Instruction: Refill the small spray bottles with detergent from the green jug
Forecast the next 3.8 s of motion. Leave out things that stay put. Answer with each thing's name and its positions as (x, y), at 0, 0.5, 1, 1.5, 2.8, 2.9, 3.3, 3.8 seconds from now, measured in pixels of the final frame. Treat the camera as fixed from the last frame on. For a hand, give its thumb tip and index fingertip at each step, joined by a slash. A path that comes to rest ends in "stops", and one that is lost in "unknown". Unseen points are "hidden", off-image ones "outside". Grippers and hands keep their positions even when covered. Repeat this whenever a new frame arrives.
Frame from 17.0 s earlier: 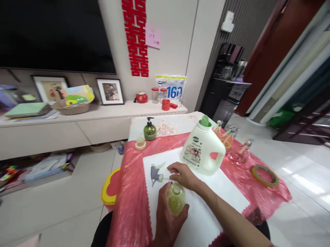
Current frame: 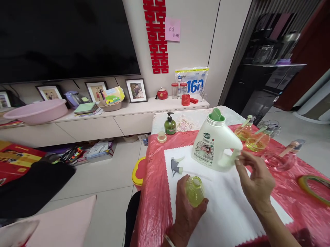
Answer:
grey trigger spray head: (176, 167) (175, 167) (197, 146) (257, 136) (203, 178) (203, 178) (208, 181) (208, 183)
right hand: (235, 160)/(239, 150) (175, 172)/(179, 168) (199, 154)/(194, 150) (247, 155)/(239, 140) (201, 193)/(198, 178) (204, 190)/(197, 178) (202, 194)/(199, 178) (206, 192)/(199, 181)

